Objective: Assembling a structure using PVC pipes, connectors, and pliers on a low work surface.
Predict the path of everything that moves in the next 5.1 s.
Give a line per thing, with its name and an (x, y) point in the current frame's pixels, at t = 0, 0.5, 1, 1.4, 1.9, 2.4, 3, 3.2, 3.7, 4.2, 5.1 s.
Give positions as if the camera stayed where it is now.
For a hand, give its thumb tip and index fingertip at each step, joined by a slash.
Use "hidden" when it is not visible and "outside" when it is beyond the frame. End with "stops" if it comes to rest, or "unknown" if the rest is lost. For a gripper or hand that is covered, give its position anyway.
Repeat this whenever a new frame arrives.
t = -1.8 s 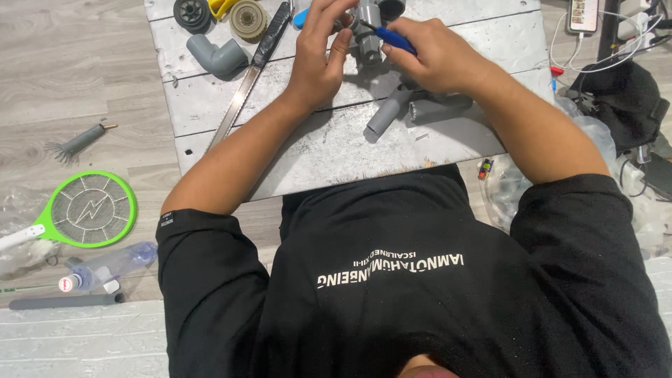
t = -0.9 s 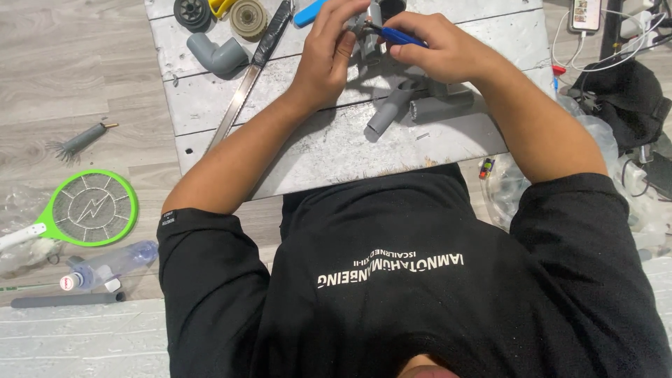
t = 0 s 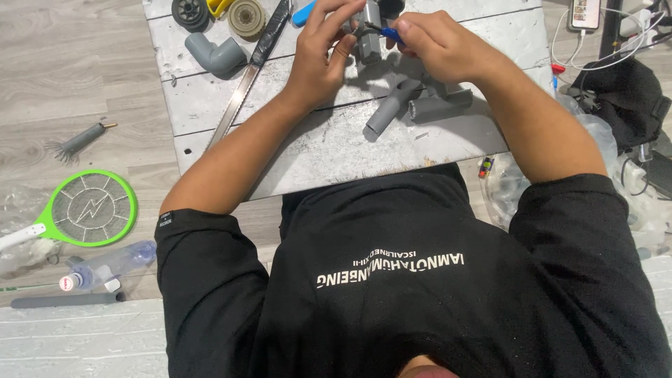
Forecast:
blue-handled cutting pliers: (391, 34) (391, 31) (401, 35) (400, 37) (396, 37) (387, 34) (402, 16) (396, 20) (390, 20) stops
small gray PVC ring: (355, 25) (353, 20) (353, 22) (354, 21) (354, 22) (352, 22) (331, 7) (339, 10) (355, 20) stops
left hand: (361, 35)/(364, 2) (356, 32)/(361, 1) (351, 29)/(361, 0) (350, 30)/(363, 2) (352, 33)/(367, 5) (349, 37)/(364, 7) (327, 17)/outside (335, 21)/outside (353, 34)/(360, 3) (356, 36)/(360, 6) (358, 37)/(356, 5)
right hand: (404, 27)/(393, 45) (403, 17)/(393, 48) (415, 15)/(387, 34) (408, 26)/(383, 40) (406, 37)/(385, 43) (397, 38)/(391, 46) (402, 37)/(399, 2) (392, 41)/outside (390, 37)/outside (393, 33)/outside (394, 30)/outside

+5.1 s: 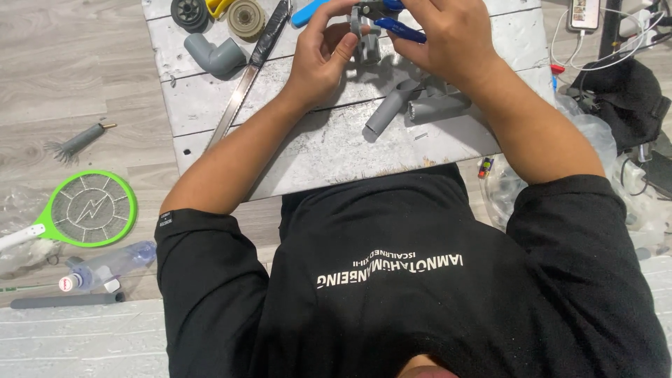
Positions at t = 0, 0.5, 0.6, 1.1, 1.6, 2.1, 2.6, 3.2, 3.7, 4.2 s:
blue-handled cutting pliers: (391, 17) (391, 17) (391, 18) (390, 18) (390, 17) (390, 17) (401, 16) (397, 30) (392, 32) (388, 34)
left hand: (359, 38)/(358, 6) (360, 41)/(359, 5) (360, 41)/(359, 7) (357, 38)/(360, 8) (355, 35)/(362, 3) (353, 36)/(358, 2) (350, 34)/outside (351, 31)/outside (357, 35)/(362, 3) (358, 36)/(364, 6)
right hand: (395, 31)/outside (395, 33)/outside (394, 35)/outside (396, 36)/outside (394, 33)/outside (394, 31)/outside (398, 38)/outside (393, 51)/(388, 23) (397, 49)/(382, 34) (402, 45)/(385, 40)

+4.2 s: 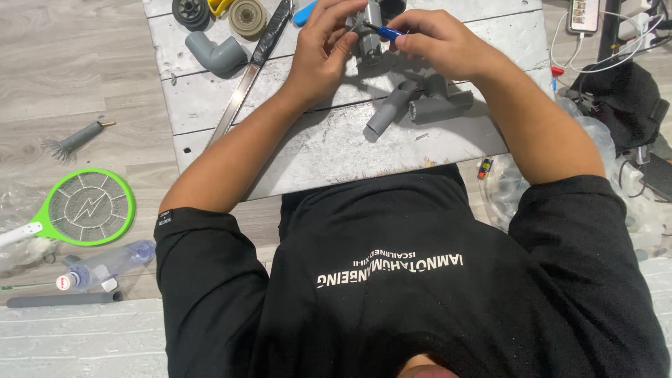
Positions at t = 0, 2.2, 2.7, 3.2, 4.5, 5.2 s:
blue-handled cutting pliers: (388, 33) (411, 16) (398, 19) (399, 18) (391, 23) hidden
small gray PVC ring: (356, 22) (347, 18) (341, 15) (348, 13) (363, 28) (362, 22)
left hand: (359, 35)/(365, 5) (358, 36)/(347, 2) (346, 28)/outside (354, 29)/(345, 3) (373, 47)/(366, 3) (370, 43)/(362, 5)
right hand: (403, 44)/(386, 39) (410, 33)/outside (399, 44)/outside (384, 38)/outside (390, 37)/(393, 4) unknown

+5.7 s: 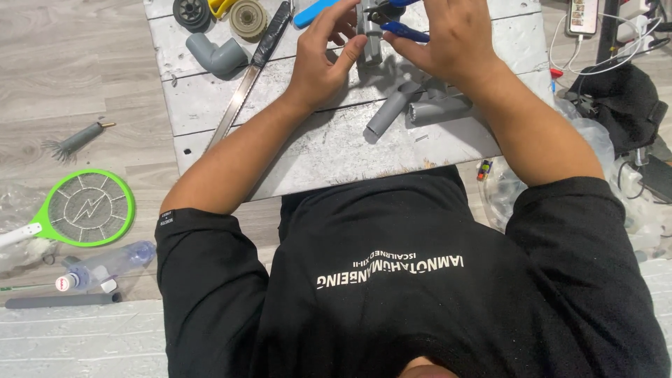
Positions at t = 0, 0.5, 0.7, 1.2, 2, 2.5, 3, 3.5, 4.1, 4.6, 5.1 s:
left hand: (368, 40)/outside (374, 46)/(364, 5) (373, 44)/(365, 9) (373, 47)/(365, 11) (373, 50)/(363, 9) (372, 50)/(364, 9) (372, 51)/(364, 9) (372, 50)/(364, 9) (372, 50)/(366, 11) (372, 53)/(369, 9) (368, 53)/(368, 14)

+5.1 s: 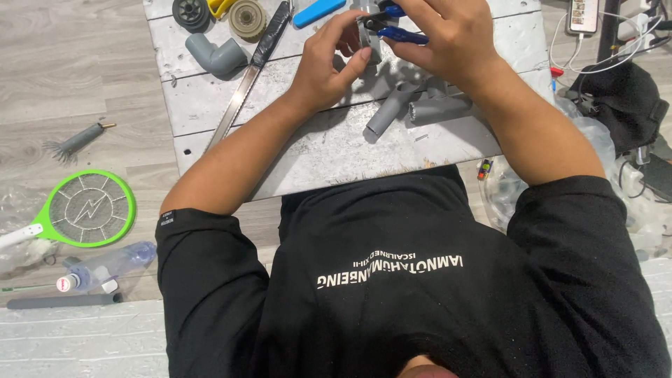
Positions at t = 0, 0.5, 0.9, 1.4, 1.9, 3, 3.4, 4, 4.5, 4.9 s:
small gray PVC ring: (365, 31) (366, 32) (365, 32) (365, 30) (363, 30) (361, 36) (357, 36) (349, 28) (361, 25) (361, 23)
left hand: (368, 54)/(368, 15) (367, 54)/(367, 16) (367, 53)/(368, 19) (368, 53)/(368, 16) (369, 51)/(369, 19) (363, 51)/(367, 29) (361, 51)/(365, 28) (360, 47)/(346, 19) (363, 50)/(355, 9) (362, 48)/(358, 2)
right hand: (390, 35)/outside (391, 33)/outside (390, 33)/outside (395, 36)/(392, 5) (389, 37)/outside (392, 36)/(390, 14) unknown

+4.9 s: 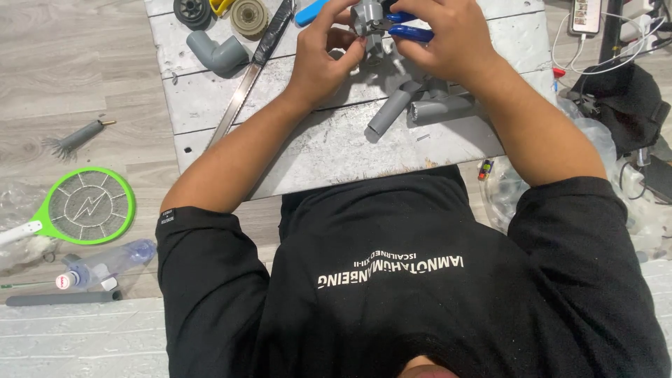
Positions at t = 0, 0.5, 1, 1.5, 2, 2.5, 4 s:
blue-handled cutting pliers: (402, 26) (404, 23) (400, 27) (401, 31) (400, 37) stops
left hand: (364, 46)/outside (368, 42)/(363, 2) (368, 41)/(368, 5) (368, 40)/(369, 4) (367, 42)/(374, 7) (366, 44)/(372, 10) (364, 39)/(369, 3)
right hand: (402, 41)/(395, 11) (401, 40)/(397, 7) (400, 42)/(391, 9) (400, 48)/(393, 22) (399, 55)/(394, 36) (401, 52)/(404, 49) (405, 57)/(394, 33)

